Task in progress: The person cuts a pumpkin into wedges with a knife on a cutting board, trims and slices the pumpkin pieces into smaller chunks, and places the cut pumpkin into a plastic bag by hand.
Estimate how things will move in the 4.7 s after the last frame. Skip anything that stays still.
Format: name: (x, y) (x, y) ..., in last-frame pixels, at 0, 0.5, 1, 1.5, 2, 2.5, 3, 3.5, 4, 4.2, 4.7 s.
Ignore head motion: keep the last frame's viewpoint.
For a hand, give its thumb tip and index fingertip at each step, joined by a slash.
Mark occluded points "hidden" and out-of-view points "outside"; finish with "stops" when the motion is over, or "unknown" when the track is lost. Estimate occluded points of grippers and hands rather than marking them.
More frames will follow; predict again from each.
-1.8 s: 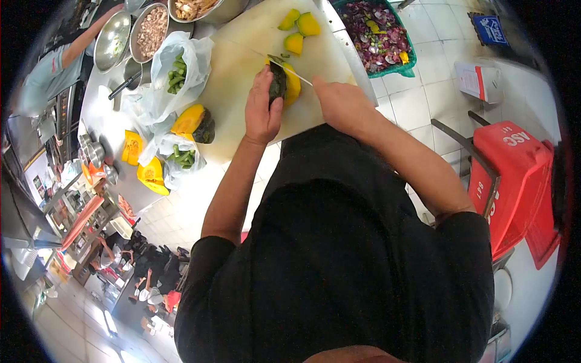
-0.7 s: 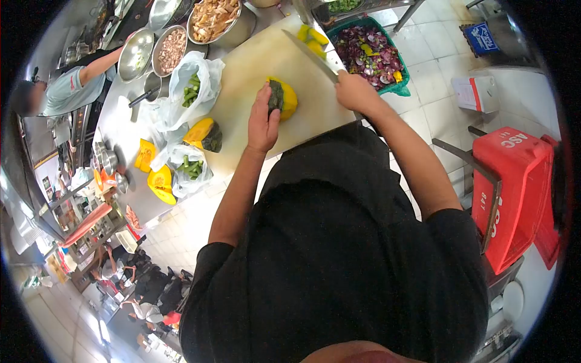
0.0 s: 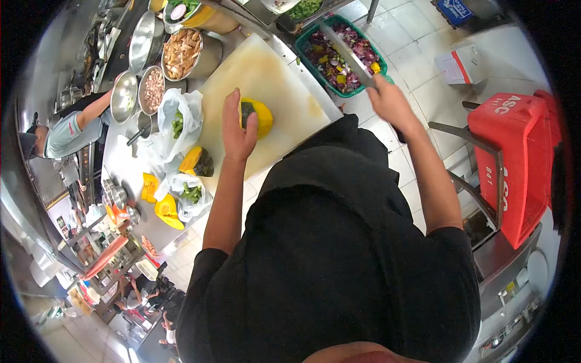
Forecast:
large chef's knife: (350, 58) (339, 71) (325, 69) (296, 99) (275, 108) (263, 106) (273, 107) (265, 100) (259, 105) (257, 105) (256, 90)
yellow pumpkin piece: (256, 119) (256, 117) (240, 120) (224, 118) (252, 117) stops
left hand: (253, 114)/(237, 93) (247, 124)/(230, 108) (225, 125)/(218, 114) (221, 124)/(207, 115) (244, 123)/(233, 108) (246, 118)/(238, 109) stops
right hand: (369, 88)/(372, 83) (359, 100)/(364, 97) (352, 99)/(357, 96) (330, 123)/(334, 117) (305, 127)/(305, 118) (297, 122)/(298, 119) (304, 126)/(302, 119) (298, 115)/(297, 110) (299, 115)/(292, 109) (295, 114)/(289, 108) (290, 103)/(286, 98)

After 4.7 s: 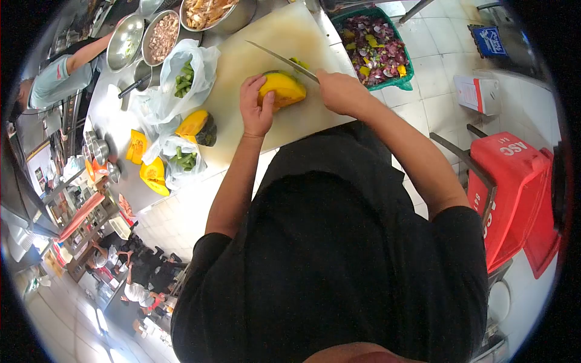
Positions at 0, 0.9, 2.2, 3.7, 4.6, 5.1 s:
large chef's knife: (292, 64) (294, 99) (295, 79) (285, 87) (278, 76) (283, 81)
yellow pumpkin piece: (282, 91) (270, 110) (275, 111) (274, 105) (273, 101) (274, 99)
pile of pumpkin peel scraps: (299, 64) (305, 73) (305, 76) (290, 72) stops
left hand: (271, 92)/(265, 79) (254, 110)/(245, 97) (269, 111)/(256, 101) (276, 106)/(260, 92) (273, 106)/(255, 88) (272, 104)/(255, 85)
right hand: (327, 89)/(323, 82) (327, 122)/(323, 114) (323, 105)/(323, 98) (314, 106)/(313, 99) (311, 96)/(312, 92) (318, 107)/(316, 100)

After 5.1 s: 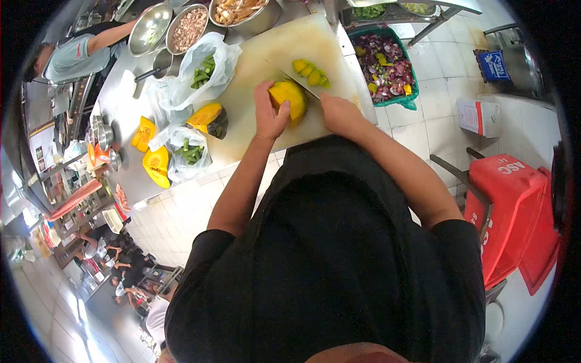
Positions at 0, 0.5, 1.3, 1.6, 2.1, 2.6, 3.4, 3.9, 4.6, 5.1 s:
large chef's knife: (299, 83) (314, 104) (307, 107) (292, 107) (297, 87) (302, 90) (403, 76) (378, 80) (290, 73) (298, 65)
yellow pumpkin piece: (289, 99) (291, 103) (287, 109) (287, 112) (286, 112) (285, 112) (277, 95) (280, 92) (292, 96) (294, 93)
left hand: (286, 103)/(272, 83) (287, 116)/(262, 94) (281, 120)/(260, 97) (279, 119)/(260, 96) unknown
right hand: (329, 110)/(328, 105) (341, 127)/(342, 121) (334, 127)/(333, 121) (328, 127)/(324, 121) (324, 112)/(326, 109) (324, 118)/(326, 114) (412, 112)/(418, 101) (393, 118)/(398, 110) (322, 105)/(320, 98) (326, 93)/(323, 86)

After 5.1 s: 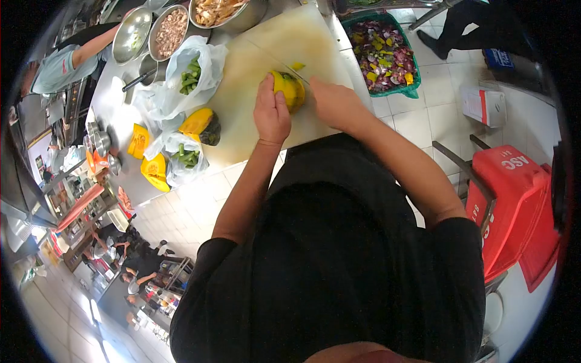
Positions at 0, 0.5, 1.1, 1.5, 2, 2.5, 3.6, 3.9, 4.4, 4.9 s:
large chef's knife: (288, 67) (275, 70) (302, 62) (294, 74) (379, 53) (420, 75) (436, 85) (319, 78) (271, 100) (279, 99)
small pumpkin peel scraps: (298, 66) (298, 66) (309, 58) (308, 58) hidden hidden hidden hidden hidden hidden
left hand: (279, 92)/(270, 75) (280, 91)/(271, 75) (279, 93)/(272, 77) (280, 92)/(273, 76) (278, 93)/(270, 76) (324, 90)/(313, 64) (385, 105)/(386, 94) (341, 128)/(345, 115) (227, 98)/(214, 85) (260, 63)/(253, 47)
right hand: (320, 97)/(316, 89) (310, 100)/(309, 92) (332, 92)/(331, 83) (326, 106)/(322, 94) (404, 94)/(405, 83) (432, 114)/(441, 104) (447, 132)/(450, 128) (364, 111)/(365, 102) (312, 119)/(310, 110) (310, 116)/(314, 109)

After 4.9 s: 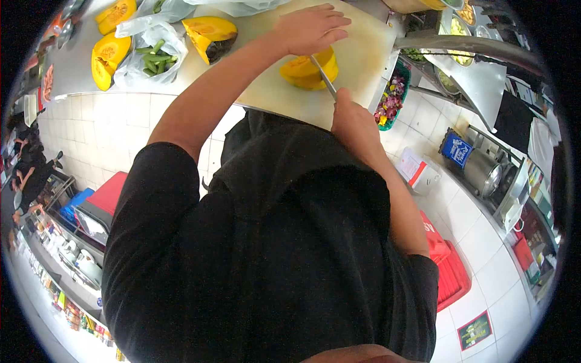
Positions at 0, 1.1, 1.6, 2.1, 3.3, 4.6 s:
large chef's knife: (322, 74) (342, 52) (334, 88) (321, 71) (308, 82) (331, 78)
yellow pumpkin piece: (310, 70) (309, 78) (282, 96) (306, 84) (300, 85) (296, 88)
peeled pumpkin wedge: hidden hidden hidden hidden (318, 84) (347, 73)
left hand: (342, 36)/(344, 19) (312, 88)/(318, 69) (267, 117)/(276, 100) (299, 110)/(300, 85) (338, 45)/(341, 37) (296, 104)/(284, 79)
right hand: (339, 108)/(345, 106) (353, 88)/(361, 85) (341, 123)/(349, 121) (332, 116)/(339, 108) (314, 117)/(320, 109) (342, 113)/(349, 109)

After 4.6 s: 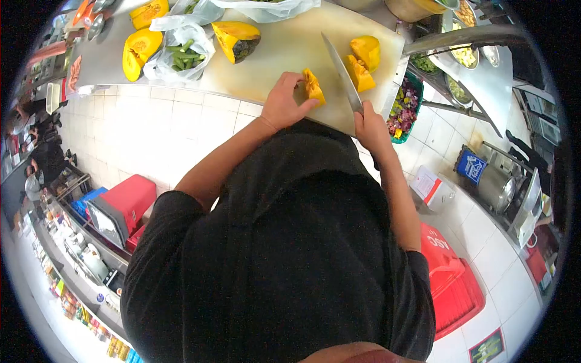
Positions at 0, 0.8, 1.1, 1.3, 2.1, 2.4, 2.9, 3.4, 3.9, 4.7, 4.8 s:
large chef's knife: (346, 80) (340, 109) (329, 110) (328, 113) (325, 104) (363, 105) (354, 107) (355, 108) (346, 104) (331, 100) (332, 100)
left hand: (314, 101)/(303, 78) (308, 93)/(300, 77) (307, 93)/(298, 79) stops
right hand: (357, 112)/(363, 109) (363, 149)/(362, 128) (352, 157)/(353, 138) (348, 160)/(349, 140) (343, 144)/(345, 127) (373, 148)/(376, 150) (366, 135)/(368, 112) (366, 136)/(368, 114) (359, 129)/(360, 106) (341, 118)/(342, 95) (341, 120)/(342, 98)

